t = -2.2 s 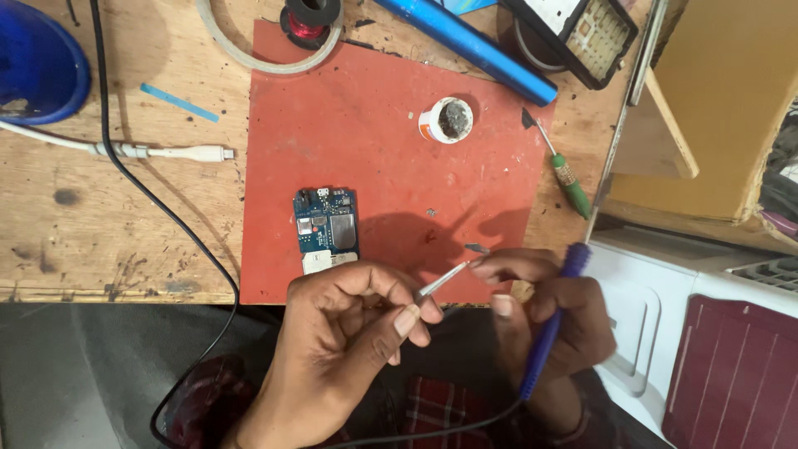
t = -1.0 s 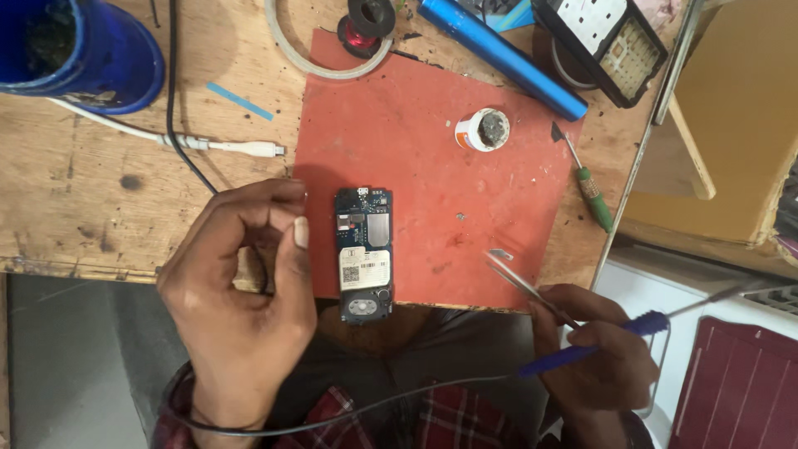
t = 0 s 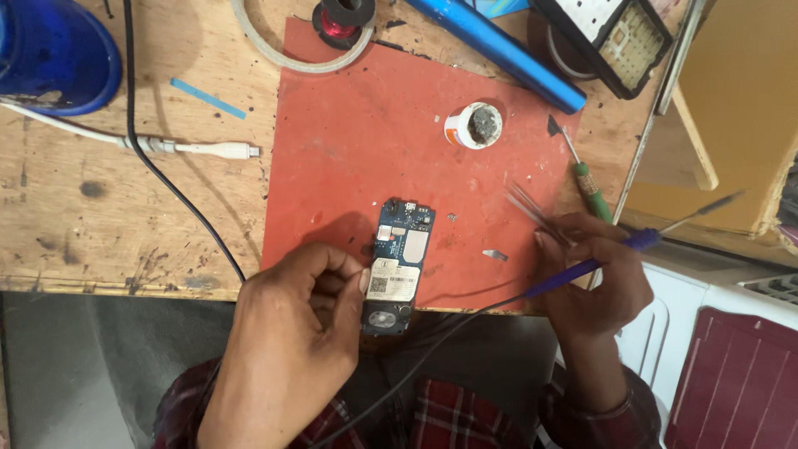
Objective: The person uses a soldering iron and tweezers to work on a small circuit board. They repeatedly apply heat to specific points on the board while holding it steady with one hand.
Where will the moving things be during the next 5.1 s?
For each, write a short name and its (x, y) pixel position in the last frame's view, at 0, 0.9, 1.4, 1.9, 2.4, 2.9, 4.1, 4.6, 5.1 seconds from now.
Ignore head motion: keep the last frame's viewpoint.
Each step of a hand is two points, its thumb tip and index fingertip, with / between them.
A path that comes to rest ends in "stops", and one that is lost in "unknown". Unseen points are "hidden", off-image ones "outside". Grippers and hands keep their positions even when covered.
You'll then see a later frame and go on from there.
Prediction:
blue soldering iron: (623, 247) (642, 285) (617, 244) (589, 299) (594, 304) (587, 342) (585, 352) stops
metal tweezers: (544, 221) (543, 217) (550, 230) (497, 269) (499, 274) (471, 284) stops
left hand: (357, 282)/(353, 273) (365, 258)/(357, 251) (365, 258)/(358, 255) (369, 259)/(362, 257) (382, 266)/(375, 263) (398, 285)/(391, 276) (394, 292)/(388, 282) stops
right hand: (541, 230)/(582, 249) (616, 309)/(632, 259) (548, 234)/(568, 228) (516, 279)/(533, 293) (511, 279)/(537, 298) (482, 306)/(517, 322) (484, 304)/(524, 340) stops

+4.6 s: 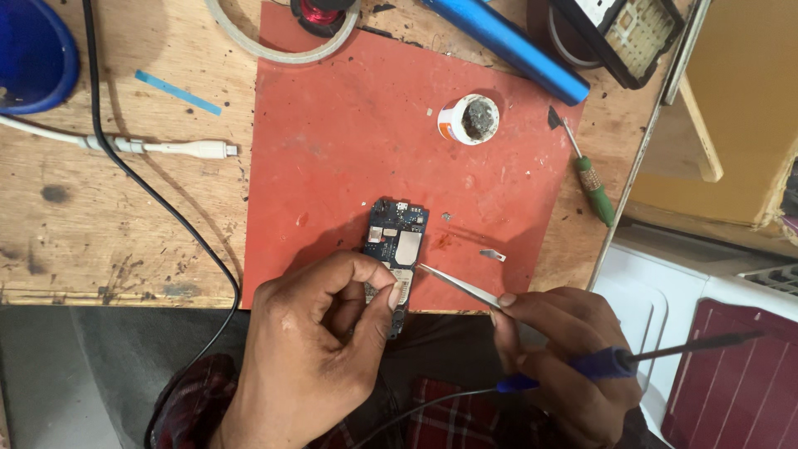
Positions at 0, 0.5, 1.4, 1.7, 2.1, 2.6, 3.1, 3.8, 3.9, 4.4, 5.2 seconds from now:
blue soldering iron: (596, 365) (593, 365) (579, 367) (635, 315) (639, 277) (590, 299) (532, 317) (523, 300) (520, 299) (510, 291) (501, 287)
metal tweezers: (475, 291) (474, 287) (470, 286) (544, 247) (535, 224) (524, 213) stops
left hand: (389, 295)/(382, 289) (386, 297)/(381, 285) (387, 295)/(381, 283) (382, 283)/(376, 282) (375, 260)/(363, 253) (381, 247)/(370, 245) stops
right hand: (485, 310)/(528, 346) (484, 305)/(527, 346) (480, 310)/(514, 339) (541, 251)/(571, 290) (561, 275)/(598, 258) (576, 310)/(589, 290) (549, 317)/(523, 302) (518, 291)/(526, 282) (516, 291)/(525, 279) (499, 276)/(513, 269) (485, 268)/(505, 262)

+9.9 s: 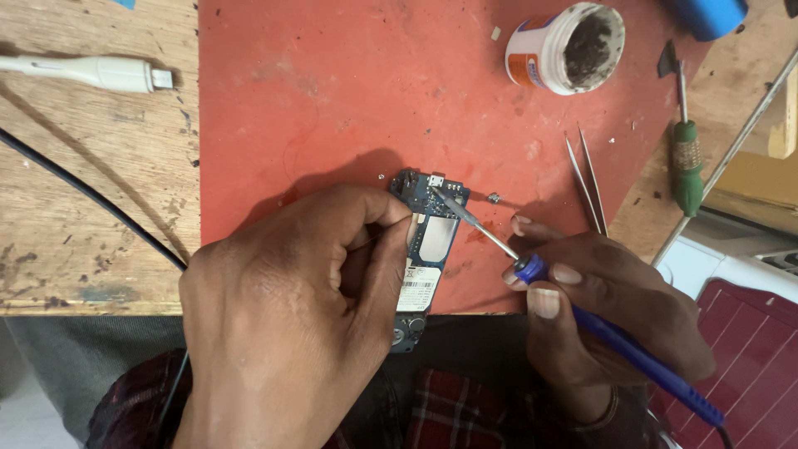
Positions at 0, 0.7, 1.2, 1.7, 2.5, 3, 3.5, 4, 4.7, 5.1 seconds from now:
blue soldering iron: (565, 301) (564, 300) (564, 300) (560, 296) (555, 304) (593, 303) (573, 303) (565, 299) stops
right hand: (546, 275)/(575, 269) (548, 271)/(575, 264) (545, 268)/(575, 263) (540, 269)/(572, 261) (531, 280)/(565, 270) (585, 284)/(605, 268) (560, 277)/(582, 269) (544, 270)/(577, 263) (542, 277)/(576, 265) (551, 279)/(580, 268)

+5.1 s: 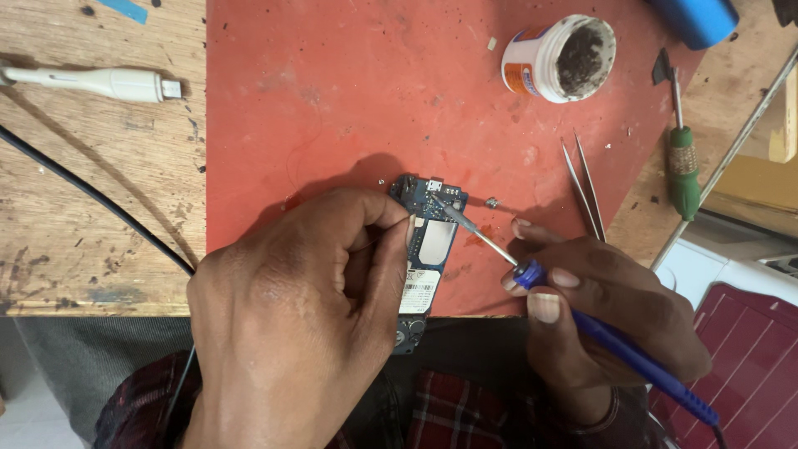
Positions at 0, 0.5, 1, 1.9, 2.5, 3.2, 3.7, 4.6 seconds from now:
right hand: (549, 280)/(577, 269) (540, 277)/(571, 268) (542, 281)/(575, 272) (542, 278)/(570, 272) (540, 282)/(572, 274) (551, 282)/(578, 273) (556, 282)/(580, 273) (530, 278)/(561, 265)

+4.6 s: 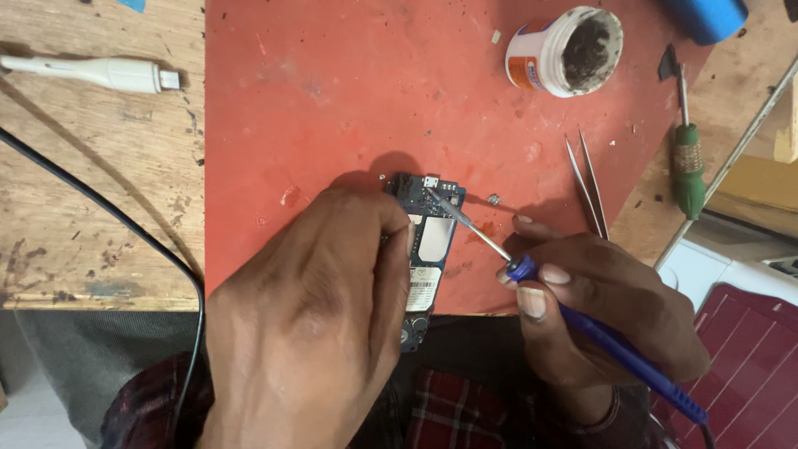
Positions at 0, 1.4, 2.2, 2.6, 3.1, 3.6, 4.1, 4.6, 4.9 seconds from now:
blue soldering iron: (555, 301) (576, 289) (573, 290) (571, 291) (591, 293) (574, 295) (560, 295) stops
left hand: (401, 231)/(386, 232) (391, 230)/(382, 236) (393, 218)/(384, 251) (387, 214)/(381, 256) (384, 221)/(384, 249) (383, 224)/(384, 247) (387, 226)/(385, 241) (387, 232)/(385, 237) (388, 229)/(385, 234)
right hand: (533, 277)/(564, 264) (564, 275)/(579, 259) (560, 268)/(581, 258) (560, 275)/(578, 261) (587, 271)/(591, 265) (564, 272)/(584, 258) (548, 272)/(573, 259) stops

